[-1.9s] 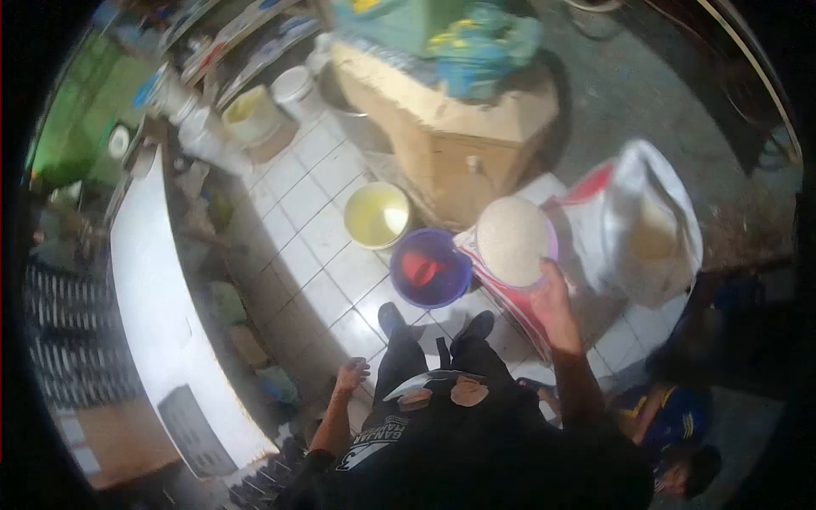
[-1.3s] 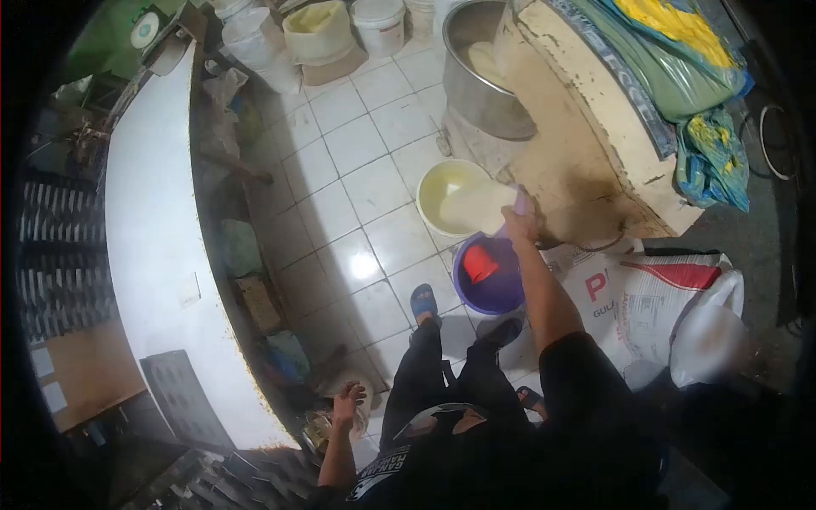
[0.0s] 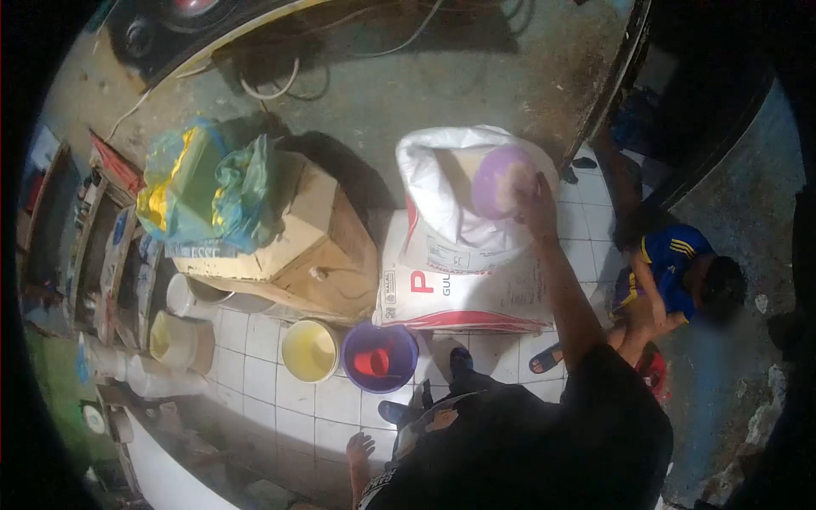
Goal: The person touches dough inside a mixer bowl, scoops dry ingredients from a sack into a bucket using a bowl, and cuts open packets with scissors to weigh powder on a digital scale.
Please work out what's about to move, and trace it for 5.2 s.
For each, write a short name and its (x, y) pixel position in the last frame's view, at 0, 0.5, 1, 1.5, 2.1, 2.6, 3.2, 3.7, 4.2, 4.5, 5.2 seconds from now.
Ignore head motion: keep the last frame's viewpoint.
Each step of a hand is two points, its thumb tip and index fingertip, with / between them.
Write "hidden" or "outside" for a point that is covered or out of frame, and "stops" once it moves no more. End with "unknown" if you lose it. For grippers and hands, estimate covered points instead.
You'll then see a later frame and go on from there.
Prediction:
purple plastic bowl: (502, 182) (478, 179) (466, 176) (489, 186) (364, 318) (286, 341) (249, 341) (459, 213) (477, 175) (476, 177) (485, 178)
left hand: (359, 434)/(361, 432) (386, 451)/(386, 448) (379, 435)/(379, 431) (403, 444)/(401, 439) (361, 463)/(364, 460) (348, 507)/(353, 505) (341, 483)/(346, 481) (357, 447)/(358, 444) (374, 458)/(375, 455) (389, 460)/(388, 457) (380, 442)/(379, 439)
right hand: (512, 194)/(524, 171) (476, 189)/(485, 169) (466, 185)/(461, 184) (513, 192)/(504, 191) (385, 314)/(379, 307) (289, 348)/(282, 322) (263, 354)/(252, 326) (484, 228)/(486, 211) (474, 186)/(489, 166) (489, 182)/(485, 181) (483, 178)/(492, 169)

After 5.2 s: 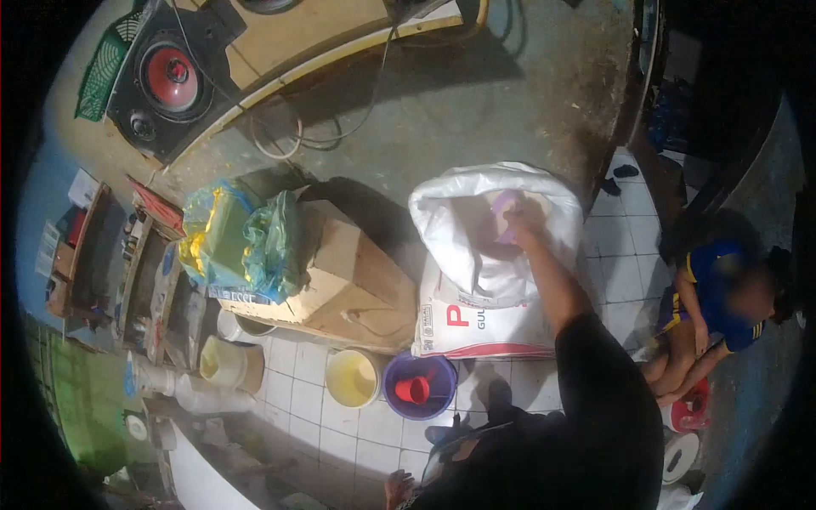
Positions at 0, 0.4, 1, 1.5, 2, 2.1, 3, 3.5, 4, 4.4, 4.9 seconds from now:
purple plastic bowl: (507, 214) (494, 216) (484, 285) (347, 384) (288, 380) (280, 382) (484, 259) hidden hidden hidden hidden
left hand: (404, 469)/(405, 466) (407, 475)/(408, 472) (395, 461)/(398, 459) (377, 502)/(382, 501) outside (347, 508)/(353, 507) (370, 475)/(372, 473) (360, 508)/(364, 505) (292, 494)/(295, 493) (169, 380)/(163, 374) (140, 339)/(135, 338)
right hand: (505, 215)/(515, 203) (506, 216)/(506, 216) (515, 289)/(507, 272) (350, 383)/(364, 365) (300, 389)/(283, 372) (293, 391)/(275, 376) (497, 287)/(510, 262) (382, 403)/(383, 404) (293, 385)/(301, 381) (186, 377)/(190, 383) (148, 344)/(151, 351)

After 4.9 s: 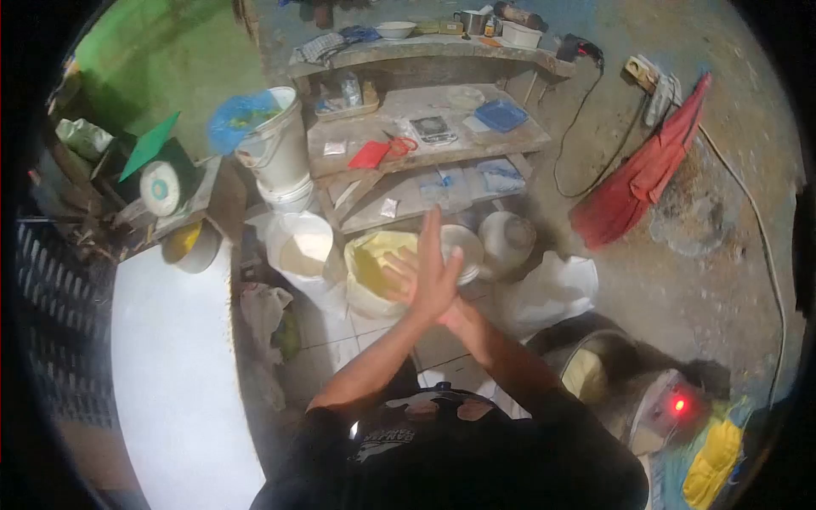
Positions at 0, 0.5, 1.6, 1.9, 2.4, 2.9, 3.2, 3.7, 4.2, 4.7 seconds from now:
cream plastic bowl: (465, 98) (465, 98) (441, 102) (433, 116) stops
left hand: (459, 255)/(436, 215) (420, 95)/(427, 96) (403, 266)/(396, 272) (401, 285)/(396, 289) (404, 317)/(401, 322) (393, 299)/(389, 306) (400, 302)/(395, 310) (401, 306)/(397, 313) (364, 201)/(355, 206) (325, 132)/(320, 139)
right hand: (434, 256)/(403, 251) (453, 153)/(457, 137) (459, 93)/(458, 96) (452, 106)/(451, 110) (459, 108)/(460, 110) (437, 144)/(437, 129) (449, 143)/(450, 127) (446, 136)/(442, 129) (436, 142)/(431, 135) (397, 134)/(398, 130)

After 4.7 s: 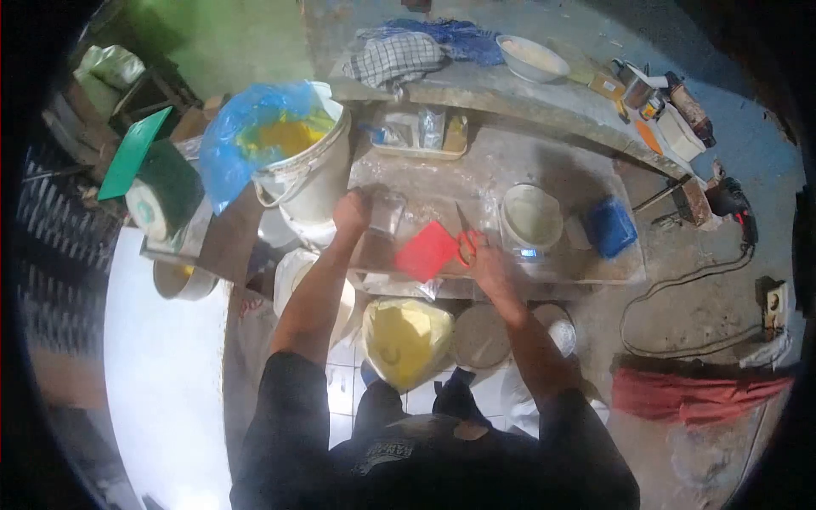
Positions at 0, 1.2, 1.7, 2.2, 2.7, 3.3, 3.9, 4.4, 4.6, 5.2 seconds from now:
red-handled scissors: (468, 240) (532, 430) outside outside outside outside outside outside outside outside
small clear packet of white powder: (384, 212) (474, 427) outside outside outside outside outside stops
left hand: (373, 195)/(364, 199) (484, 414)/(484, 409) outside outside outside outside outside stops
right hand: (477, 248)/(479, 238) (504, 459)/(513, 446) outside outside outside outside outside outside outside outside

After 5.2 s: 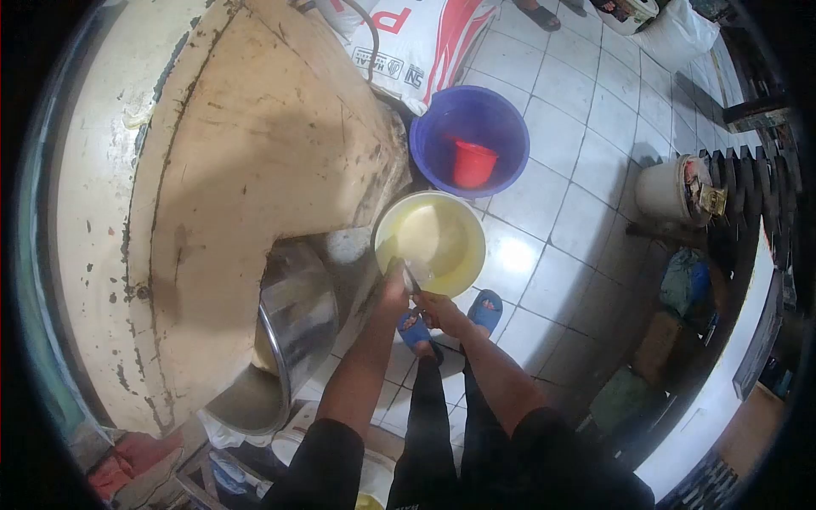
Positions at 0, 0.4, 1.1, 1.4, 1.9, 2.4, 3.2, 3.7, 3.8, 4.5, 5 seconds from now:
red-handled scissors: (416, 288) (417, 291) (412, 289) (413, 291) (411, 295) (475, 369) outside outside outside outside outside
small clear packet of white powder: (414, 273) (414, 272) (410, 273) (411, 272) (407, 275) (384, 329) outside outside outside outside outside
left hand: (402, 259)/(411, 254) (403, 260)/(415, 257) (401, 262)/(412, 258) (398, 263)/(410, 260) (396, 266)/(406, 259) (319, 358)/(348, 337) outside outside outside outside outside
right hand: (417, 298)/(414, 302) (418, 298)/(413, 302) (413, 300)/(413, 308) (412, 303)/(410, 309) (408, 308)/(407, 309) (435, 417)/(440, 394) outside outside outside outside outside

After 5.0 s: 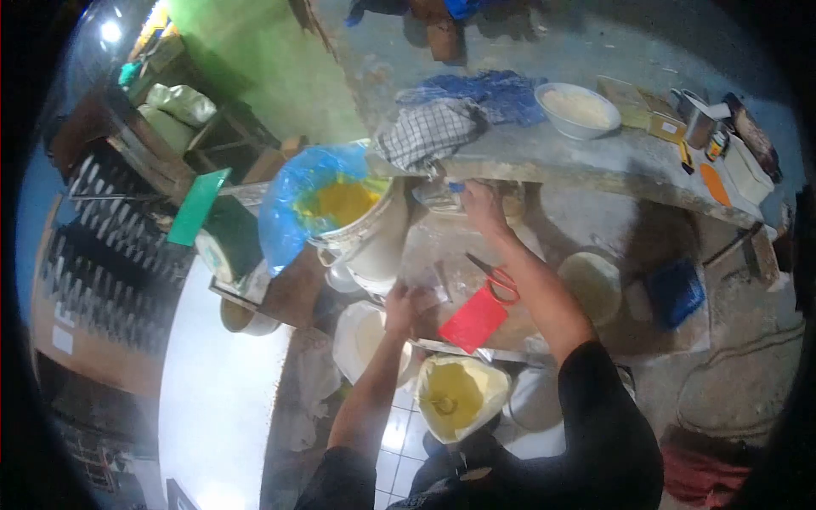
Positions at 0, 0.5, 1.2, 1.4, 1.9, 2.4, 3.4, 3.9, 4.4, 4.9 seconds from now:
blue-edged foil pouch: (441, 195) (558, 261) (574, 304) (574, 304) (584, 303) (648, 291) (597, 287) (626, 276) (626, 269) (618, 270)
left hand: (418, 288)/(420, 283) (405, 304)/(395, 286) (489, 353)/(479, 325) (563, 348)/(566, 308) (592, 317)/(601, 303) (678, 285)/(671, 281) (430, 404)/(432, 398) (420, 425)/(421, 419) (422, 433)/(422, 426) (422, 438)/(422, 431)
right hand: (465, 191)/(467, 194) (581, 256)/(586, 266) (638, 361)/(651, 342) (628, 404)/(631, 394) (598, 446)/(599, 442) (646, 344)/(650, 318) (614, 294)/(624, 269) (655, 296)/(651, 285) (662, 287)/(658, 280) (649, 289)/(647, 283)

